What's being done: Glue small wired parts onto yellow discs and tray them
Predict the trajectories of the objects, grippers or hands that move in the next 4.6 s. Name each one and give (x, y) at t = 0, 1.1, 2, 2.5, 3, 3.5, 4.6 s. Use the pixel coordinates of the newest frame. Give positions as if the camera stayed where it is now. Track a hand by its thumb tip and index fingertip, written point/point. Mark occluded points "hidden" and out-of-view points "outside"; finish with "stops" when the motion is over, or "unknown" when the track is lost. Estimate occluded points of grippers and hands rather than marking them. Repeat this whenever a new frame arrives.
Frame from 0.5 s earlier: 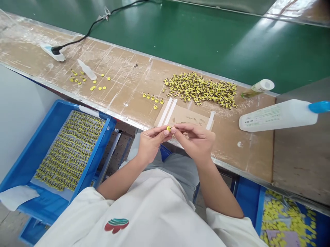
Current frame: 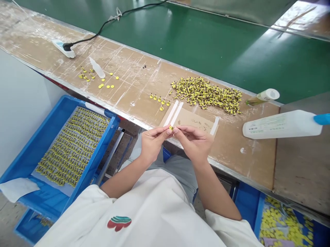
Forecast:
yellow disc with wired part: (171, 128) (165, 125) (156, 116) (161, 109) (162, 108) hidden hidden
bunch of yellow discs with wired parts: (160, 101) (160, 101) (160, 101) (160, 101) (160, 101) (155, 97) (137, 101)
left hand: (172, 131)/(170, 125) (166, 129)/(164, 122) (154, 121)/(153, 111) (133, 107)/(134, 103) (133, 107)/(135, 103) (132, 106)/(133, 103) (129, 96)/(136, 92)
right hand: (175, 131)/(176, 127) (168, 125)/(171, 123) (160, 115)/(164, 114) (161, 112)/(163, 113) (157, 110)/(170, 100) (151, 101)/(160, 96) (134, 91)/(137, 99)

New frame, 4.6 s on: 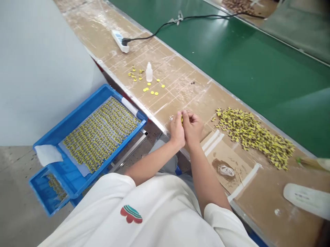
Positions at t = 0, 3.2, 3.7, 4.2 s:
bunch of yellow discs with wired parts: (182, 120) (83, 174) hidden hidden
left hand: (177, 112)/(185, 111) (79, 170)/(78, 171) (90, 169)/(87, 169) (93, 173)/(90, 173)
right hand: (185, 111)/(181, 117) (147, 123)/(149, 121) (150, 123)/(153, 119) (150, 123)/(152, 119)

